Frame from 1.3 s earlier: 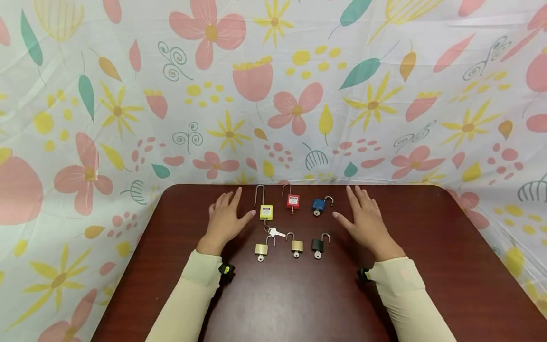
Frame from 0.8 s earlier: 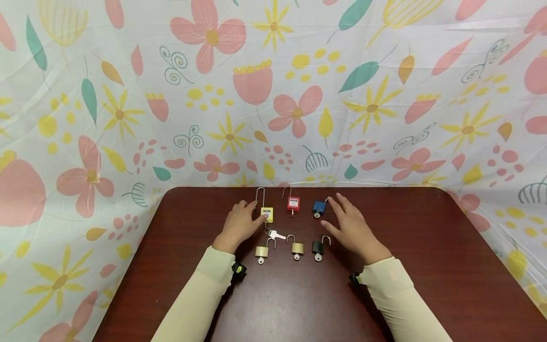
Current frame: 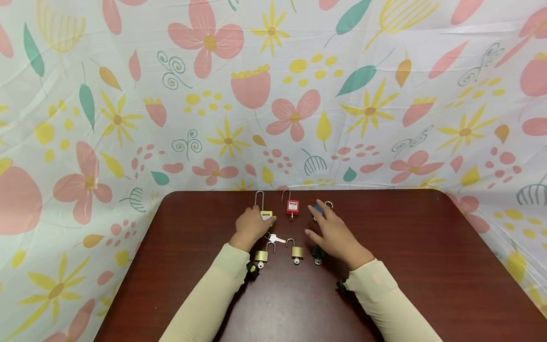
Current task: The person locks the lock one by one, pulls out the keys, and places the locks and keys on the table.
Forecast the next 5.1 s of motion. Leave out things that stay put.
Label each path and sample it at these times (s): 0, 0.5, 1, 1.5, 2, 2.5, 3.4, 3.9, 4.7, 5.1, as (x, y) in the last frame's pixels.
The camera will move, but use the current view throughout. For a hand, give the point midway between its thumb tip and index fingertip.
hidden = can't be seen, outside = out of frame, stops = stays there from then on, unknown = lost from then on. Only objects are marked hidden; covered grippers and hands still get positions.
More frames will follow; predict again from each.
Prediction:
yellow long-shackle padlock: (266, 215) (266, 215) (268, 212) (276, 213) (285, 220) (288, 220) (287, 222) (289, 225) (283, 214) (276, 210)
pair of silver keys on a ring: (273, 237) (273, 237) (271, 239) hidden hidden hidden (281, 245) (286, 244) (285, 237) (280, 229)
left hand: (275, 213) (274, 214) (276, 214) (285, 217) (296, 225) (297, 224) (300, 224) (301, 222) (293, 211) (285, 206)
right hand: (316, 218) (311, 221) (312, 222) (305, 208) (305, 197) (310, 198) (306, 200) (304, 202) (297, 206) (285, 226)

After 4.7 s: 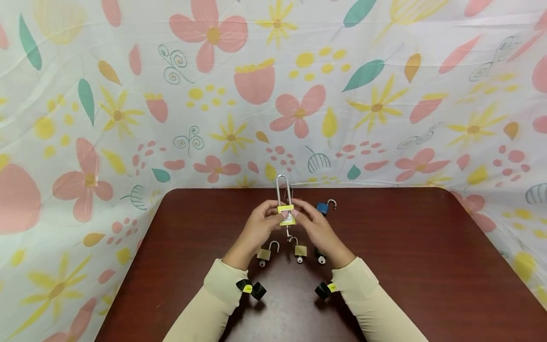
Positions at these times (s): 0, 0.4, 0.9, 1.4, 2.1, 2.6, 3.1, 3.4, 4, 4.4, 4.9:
yellow long-shackle padlock: (286, 213) (280, 208) (277, 206) (277, 207) (277, 208) (277, 208) (278, 208) (272, 204) (265, 200) (259, 201) (239, 204)
pair of silver keys on a ring: (289, 236) (284, 228) (283, 228) (282, 227) (281, 227) (283, 226) (285, 225) (285, 226) (285, 222) (299, 213) (325, 207)
left hand: (297, 210) (289, 204) (285, 204) (286, 204) (285, 204) (285, 204) (285, 204) (280, 202) (272, 196) (265, 197) (247, 199)
right hand: (301, 205) (288, 224) (287, 226) (288, 228) (288, 228) (290, 227) (291, 227) (294, 229) (291, 225) (305, 214) (331, 208)

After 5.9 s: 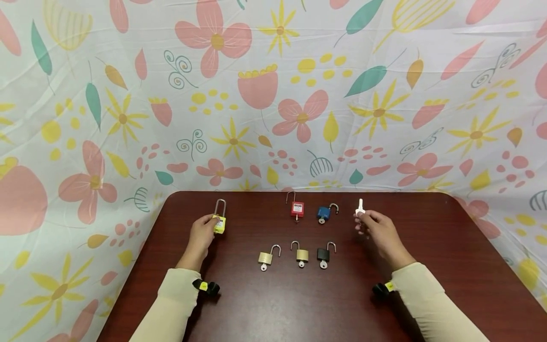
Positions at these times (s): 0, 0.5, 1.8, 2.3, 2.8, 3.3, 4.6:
pair of silver keys on a ring: (360, 212) (370, 215) (371, 228) (370, 229) stops
left hand: (227, 216) (226, 221) (221, 225) (237, 227) (265, 248) (273, 259) (275, 255)
right hand: (364, 215) (375, 217) (380, 229) (378, 229) (377, 230) (377, 230) (376, 224)

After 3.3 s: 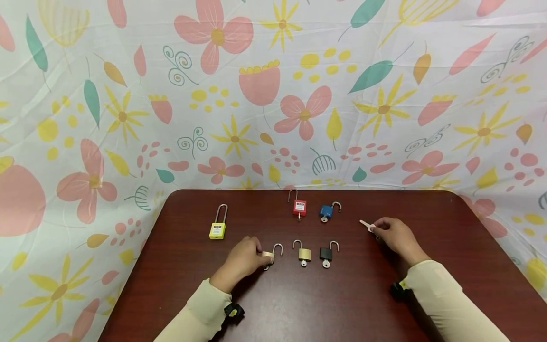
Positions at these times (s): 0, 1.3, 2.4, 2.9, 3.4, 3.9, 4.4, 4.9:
brass padlock: (268, 256) (268, 249) (291, 230) (296, 231) (298, 232) (299, 234) stops
small silver key: (266, 267) (264, 260) (287, 240) (295, 241) (297, 243) (298, 246) stops
left hand: (275, 258) (277, 254) (302, 235) (307, 233) (309, 235) (311, 236) (314, 239) (315, 238)
right hand: (380, 228) (380, 223) (322, 216) (314, 212) (316, 214) (313, 219) stops

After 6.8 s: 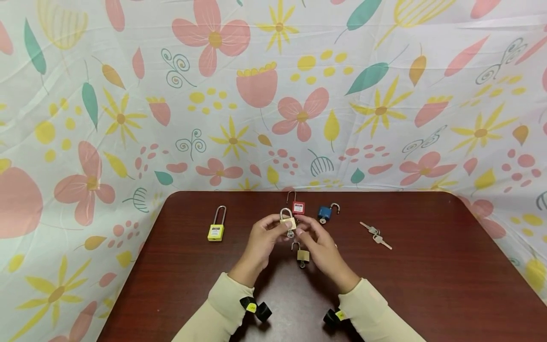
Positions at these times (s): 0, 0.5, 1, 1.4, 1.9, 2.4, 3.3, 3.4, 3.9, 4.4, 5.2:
brass padlock: (289, 223) (290, 224) (291, 225) (292, 225) (286, 221) (282, 220) (266, 211) (262, 210) (247, 219) (225, 226) (217, 252)
small silver key: (291, 234) (296, 233) (297, 233) (298, 234) (296, 233) (296, 232) (322, 211) (325, 211) (342, 217) (359, 232) (371, 250)
left hand: (300, 222) (297, 222) (299, 223) (299, 224) (295, 220) (292, 218) (275, 207) (271, 206) (255, 214) (236, 222) (227, 250)
right hand: (305, 223) (302, 236) (304, 237) (304, 237) (304, 238) (304, 238) (327, 217) (332, 216) (350, 220) (368, 234) (382, 254)

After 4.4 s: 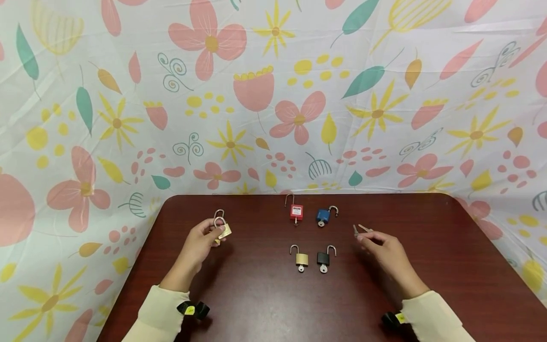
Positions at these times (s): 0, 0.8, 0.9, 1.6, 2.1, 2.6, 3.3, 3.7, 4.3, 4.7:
brass padlock: (223, 231) (214, 257) (213, 261) (211, 268) stops
small silver key: (357, 235) (369, 253) (369, 255) stops
black padlock with key: (323, 258) (323, 258) (323, 258) (323, 258) (323, 258) (328, 256) (324, 255) (323, 255) (324, 247) (311, 240)
left hand: (234, 226) (224, 254) (223, 258) (222, 265) (221, 265) (221, 264) (221, 263) (221, 263) (226, 247) (271, 245)
right hand: (366, 236) (381, 256) (381, 258) (379, 254) (344, 253) (334, 259) (334, 260) (335, 260) (333, 252) (321, 245)

